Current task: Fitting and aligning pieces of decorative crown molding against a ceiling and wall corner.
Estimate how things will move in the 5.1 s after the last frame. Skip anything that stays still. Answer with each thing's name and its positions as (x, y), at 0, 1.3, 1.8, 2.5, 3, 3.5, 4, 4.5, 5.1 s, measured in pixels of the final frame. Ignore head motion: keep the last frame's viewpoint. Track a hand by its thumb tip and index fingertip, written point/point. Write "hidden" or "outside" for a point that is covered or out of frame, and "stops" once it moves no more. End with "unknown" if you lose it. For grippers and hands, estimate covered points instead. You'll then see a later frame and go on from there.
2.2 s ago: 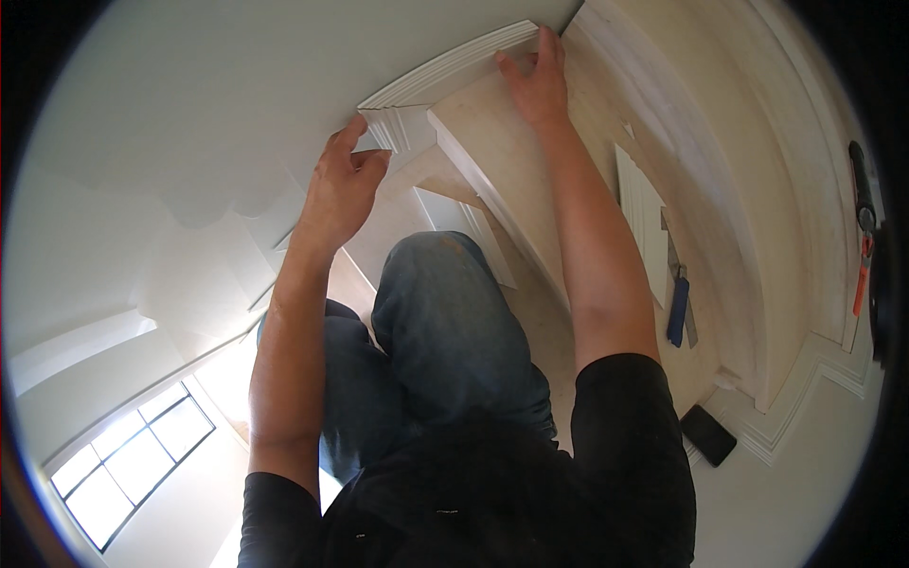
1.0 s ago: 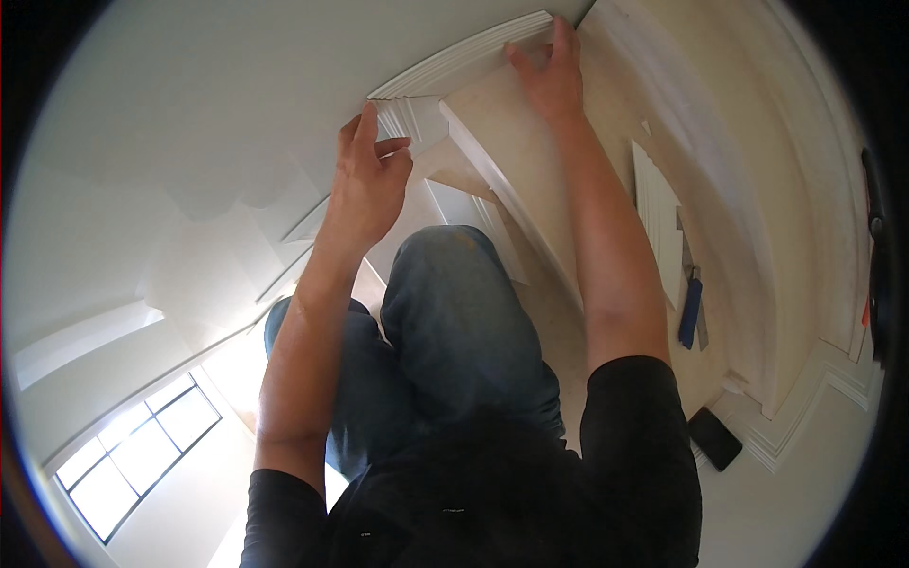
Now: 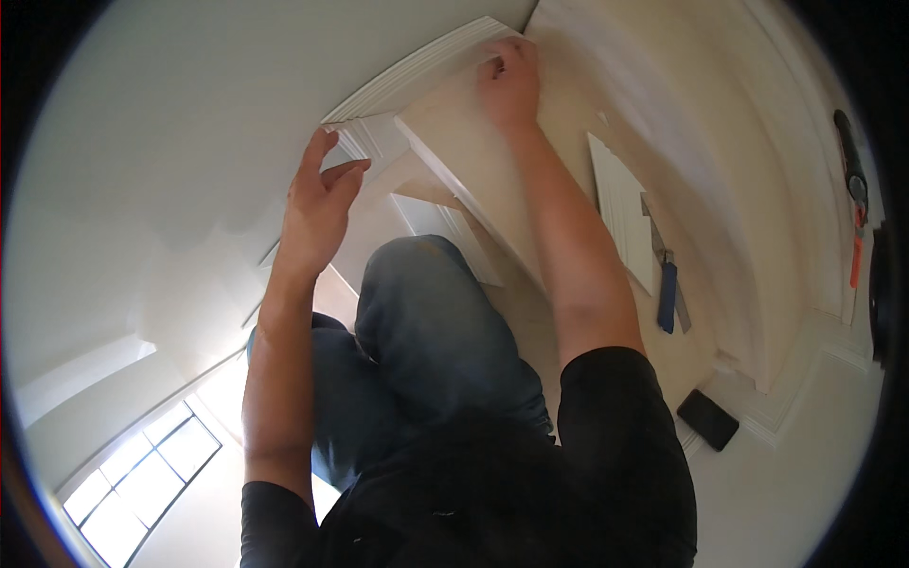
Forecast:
short notched white molding piece: (447, 229) (449, 222) (429, 232) (395, 26) outside (515, 5) (516, 6) (518, 0) outside
left hand: (355, 169)/(331, 131) (317, 210)/(306, 154) (320, 220)/(321, 172) (426, 70)/(394, 54) outside (513, 2)/(484, 3) (517, 4)/outside (517, 0)/outside outside
right hand: (488, 62)/(490, 40) (477, 253)/(494, 227) (467, 266)/(477, 252) (623, 0)/outside outside outside outside outside outside

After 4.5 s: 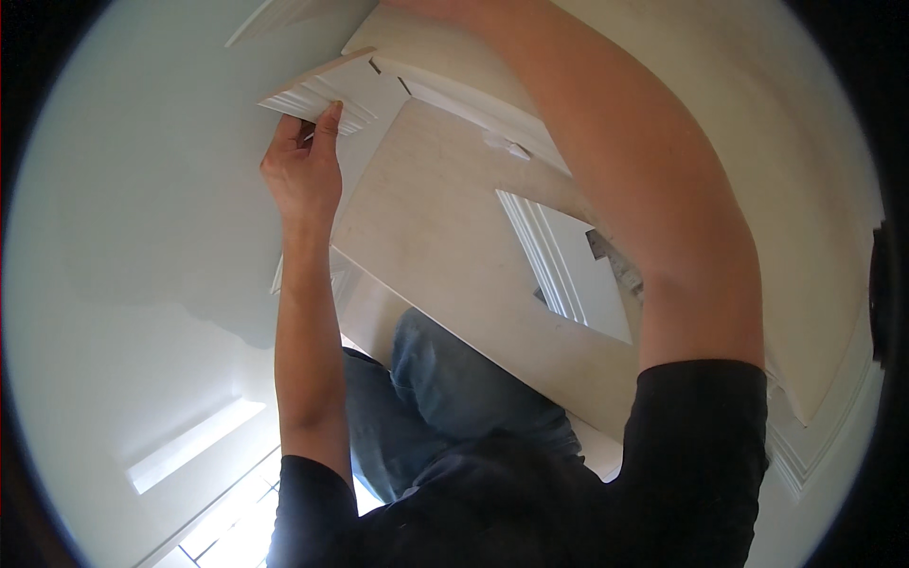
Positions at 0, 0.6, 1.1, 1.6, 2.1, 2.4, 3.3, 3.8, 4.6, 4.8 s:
short notched white molding piece: (345, 94) (337, 92) (337, 92) (343, 90) (343, 91) (342, 87) (276, 121) (328, 102) (343, 103) (342, 99)
left hand: (334, 106)/(322, 108) (325, 105)/(315, 104) (325, 103)/(317, 110) (336, 108)/(326, 112) (333, 99)/(313, 94) (332, 101)/(312, 96) (269, 140)/(255, 133) (315, 116)/(302, 108) (334, 118)/(321, 115) (332, 114)/(317, 112)

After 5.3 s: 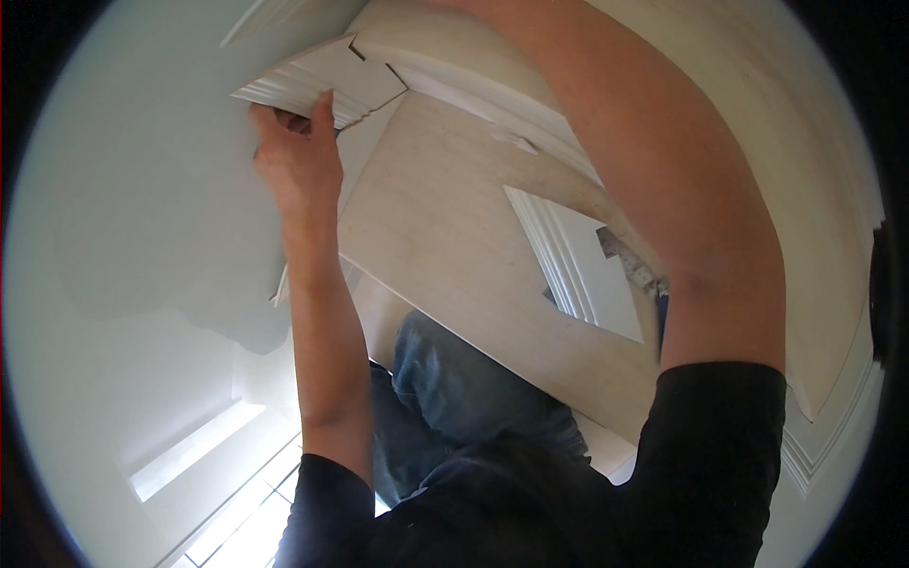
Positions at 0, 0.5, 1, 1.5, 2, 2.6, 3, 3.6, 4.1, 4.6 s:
short notched white molding piece: (332, 81) (333, 82) (329, 81) (309, 86) (298, 92) (300, 93) (294, 90) stops
long white mitered molding piece: (281, 13) (286, 20) (304, 21) outside outside outside outside outside (309, 2) (292, 16)
left hand: (324, 96)/(285, 89) (288, 91)/(265, 64) (277, 95)/(258, 69) (265, 88)/(230, 68) (264, 97)/(238, 86) (265, 87)/(235, 84) (272, 109)/(238, 87) (300, 101)/(241, 78) (290, 122)/(235, 79) (308, 119)/(233, 85)
right hand: outside outside outside outside outside outside outside (346, 2)/outside outside (329, 29)/outside

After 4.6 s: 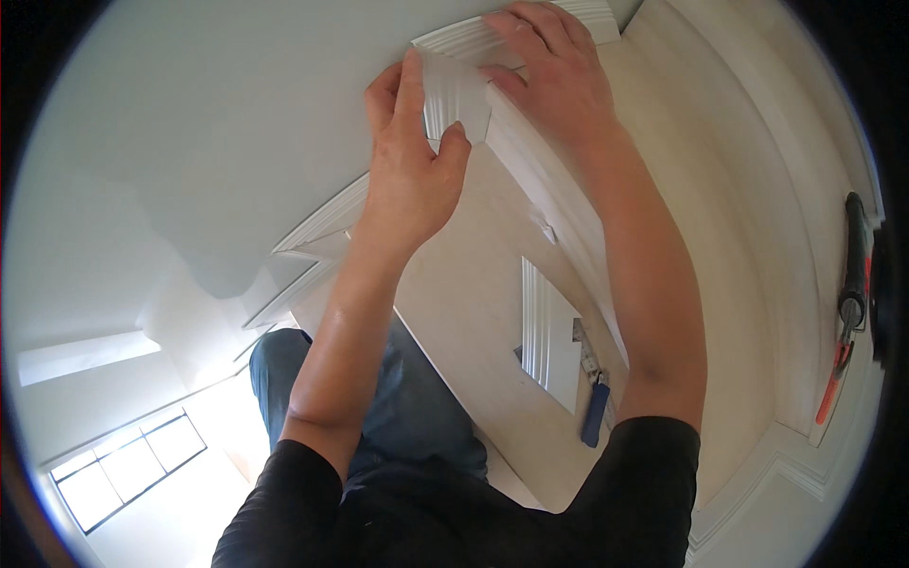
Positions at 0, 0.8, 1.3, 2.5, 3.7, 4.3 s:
left hand: (448, 130)/(411, 54) (450, 125)/(410, 51) (436, 142)/(447, 87) (438, 155)/(474, 126) (433, 159)/(469, 143) (433, 158)/(468, 137)
right hand: (496, 70)/(493, 23) (492, 74)/(491, 23) (498, 71)/(495, 21) (480, 76)/(461, 36) (512, 47)/(507, 29) (514, 45)/(512, 24)

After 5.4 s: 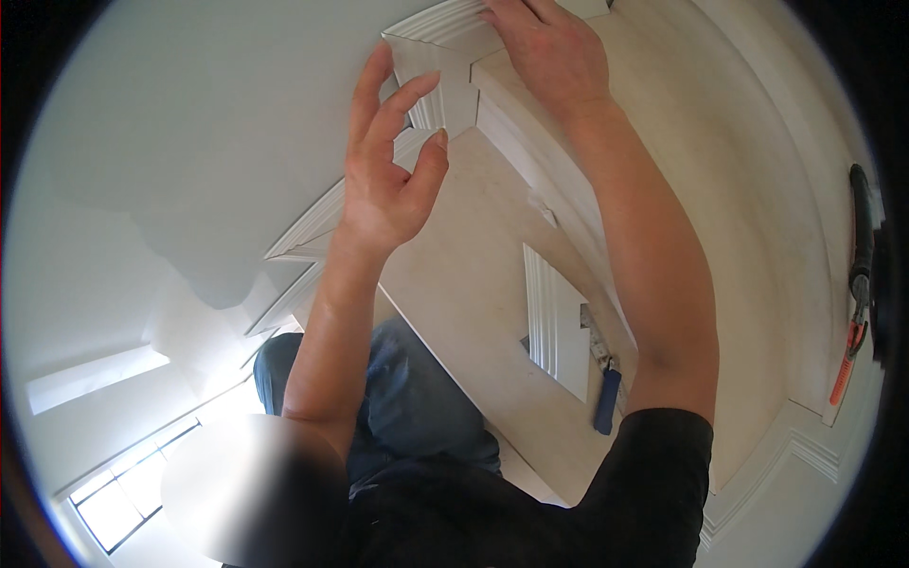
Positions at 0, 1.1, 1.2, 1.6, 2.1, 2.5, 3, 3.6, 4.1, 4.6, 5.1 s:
long white mitered molding piece: (324, 213) (324, 213) (324, 213) (324, 213) (324, 213) (324, 213) (324, 213) (324, 213) (275, 234) (329, 203) (342, 195)
short notched white molding piece: (439, 85) (442, 91) (443, 90) (431, 102) (432, 104) (436, 110) (434, 109) (427, 84) (424, 88) (430, 96) (423, 106)
long white mitered molding piece: (469, 27) (454, 29) (455, 28) (525, 25) hidden hidden hidden outside outside outside (533, 12)
left hand: (433, 139)/(438, 80) (427, 138)/(433, 77) (425, 136)/(432, 76) (409, 135)/(405, 68) (441, 181)/(451, 133) (461, 184)/(474, 153) (440, 173)/(466, 145) (339, 269)/(337, 255) (282, 264)/(271, 258) (280, 257)/(270, 256) (276, 257)/(268, 256)
right hand: (496, 20)/outside (486, 22)/(485, 2) (484, 21)/outside (419, 87)/(400, 38) (433, 75)/(396, 23) (439, 74)/(392, 22) (436, 72)/(390, 23) (438, 82)/(422, 25) (443, 78)/(412, 25) (451, 79)/(424, 25) (438, 75)/(404, 29)

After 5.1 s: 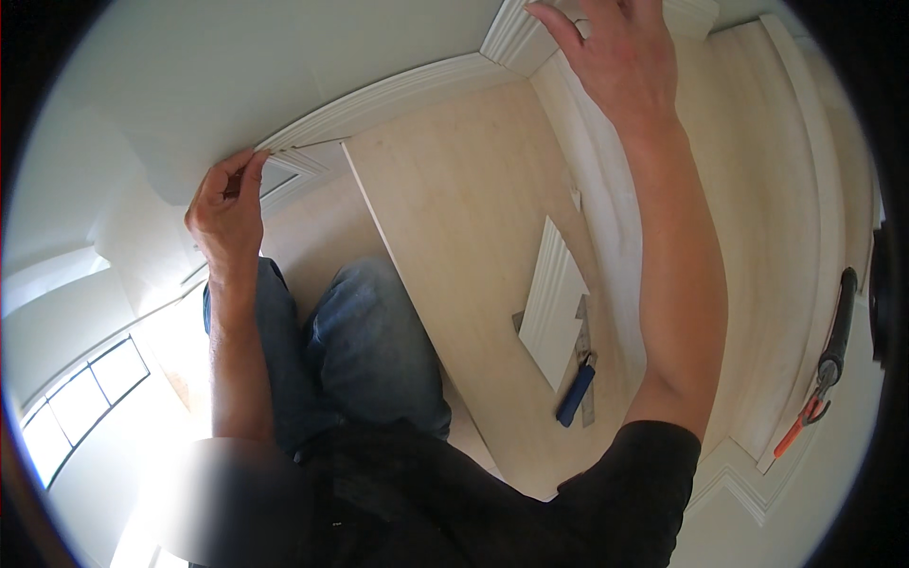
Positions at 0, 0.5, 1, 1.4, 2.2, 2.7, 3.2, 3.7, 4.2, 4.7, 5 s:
long white mitered molding piece: (384, 98) (459, 73) (337, 109) (338, 108) (342, 109) (523, 91) stops
short notched white molding piece: (523, 35) (526, 40) (533, 55) (533, 55) (533, 55) (533, 55) (559, 44) (550, 59) (548, 51) stops
left hand: (258, 158)/(247, 156) (398, 115)/(423, 96) (425, 108)/(456, 86) (429, 103)/(457, 81) (430, 113)/(458, 92) (471, 81)/(505, 38) (514, 63)/(544, 1) (490, 56)/outside (490, 51)/outside (504, 78)/(551, 9) (493, 68)/(554, 3)
right hand: (547, 13)/outside (539, 6)/outside (565, 3)/outside outside (568, 2)/outside outside outside (601, 1)/outside stops

